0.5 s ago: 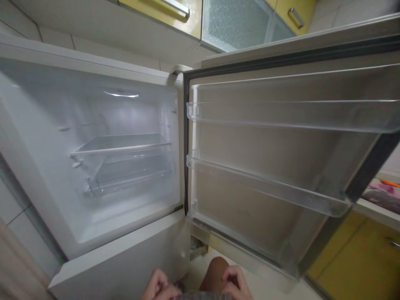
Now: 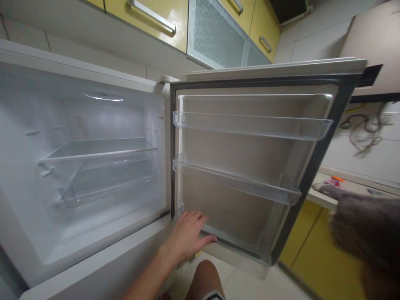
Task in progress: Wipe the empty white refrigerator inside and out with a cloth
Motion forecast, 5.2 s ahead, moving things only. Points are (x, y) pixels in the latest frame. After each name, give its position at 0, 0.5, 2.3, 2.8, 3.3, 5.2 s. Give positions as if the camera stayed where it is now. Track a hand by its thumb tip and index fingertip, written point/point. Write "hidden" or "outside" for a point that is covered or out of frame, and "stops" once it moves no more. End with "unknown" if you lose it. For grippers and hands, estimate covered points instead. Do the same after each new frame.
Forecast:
brown patterned cloth: hidden hidden (238, 233) (287, 141) (196, 149) hidden
white refrigerator door: (247, 163) (237, 162) (241, 161) (245, 163) (251, 169) (237, 160)
left hand: (214, 237)/(208, 222) (210, 239)/(206, 237) (208, 240)/(204, 238) (209, 243)/(195, 234) (209, 243)/(194, 232) (207, 239)/(193, 234)

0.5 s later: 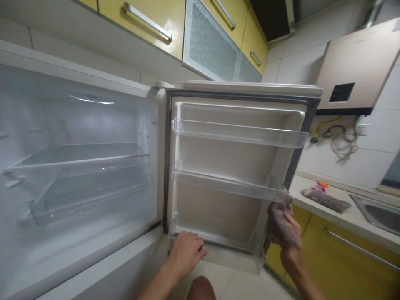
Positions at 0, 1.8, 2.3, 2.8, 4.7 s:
brown patterned cloth: hidden (234, 248) (281, 151) (190, 156) hidden
white refrigerator door: (231, 168) (235, 167) (239, 170) (245, 176) (231, 167)
left hand: (204, 253)/(200, 251) (202, 255)/(197, 252) (203, 258)/(188, 249) stops

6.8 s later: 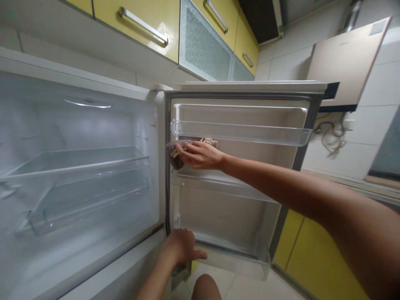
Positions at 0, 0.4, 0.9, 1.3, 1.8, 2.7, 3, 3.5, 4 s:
brown patterned cloth: (184, 153) (235, 152) (274, 170) (268, 180) (202, 173) (230, 180) (218, 179) (254, 183) (221, 179)
white refrigerator door: (233, 172) (226, 169) (220, 167) (231, 168) (238, 167) (233, 168) (230, 170) (230, 167) (226, 168)
left hand: (206, 255)/(190, 251) (206, 253)/(192, 251) (206, 251)/(192, 252) (208, 251)/(194, 247) (211, 251)/(194, 244) (207, 254)/(192, 249) stops
right hand: (186, 157)/(178, 157) (239, 158)/(229, 157) (275, 172)/(272, 178) (248, 179)/(247, 179) (188, 173)/(188, 173) (222, 179)/(216, 180) (212, 178)/(208, 179) (246, 181)/(238, 183) (211, 177)/(205, 175)

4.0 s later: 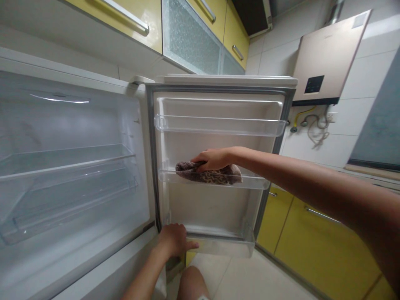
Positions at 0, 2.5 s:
brown patterned cloth: (208, 173) (163, 191)
white refrigerator door: (216, 163) (230, 157)
left hand: (197, 244)/(183, 241) (199, 245)/(191, 225)
right hand: (198, 171)/(192, 170) (142, 204)/(146, 204)

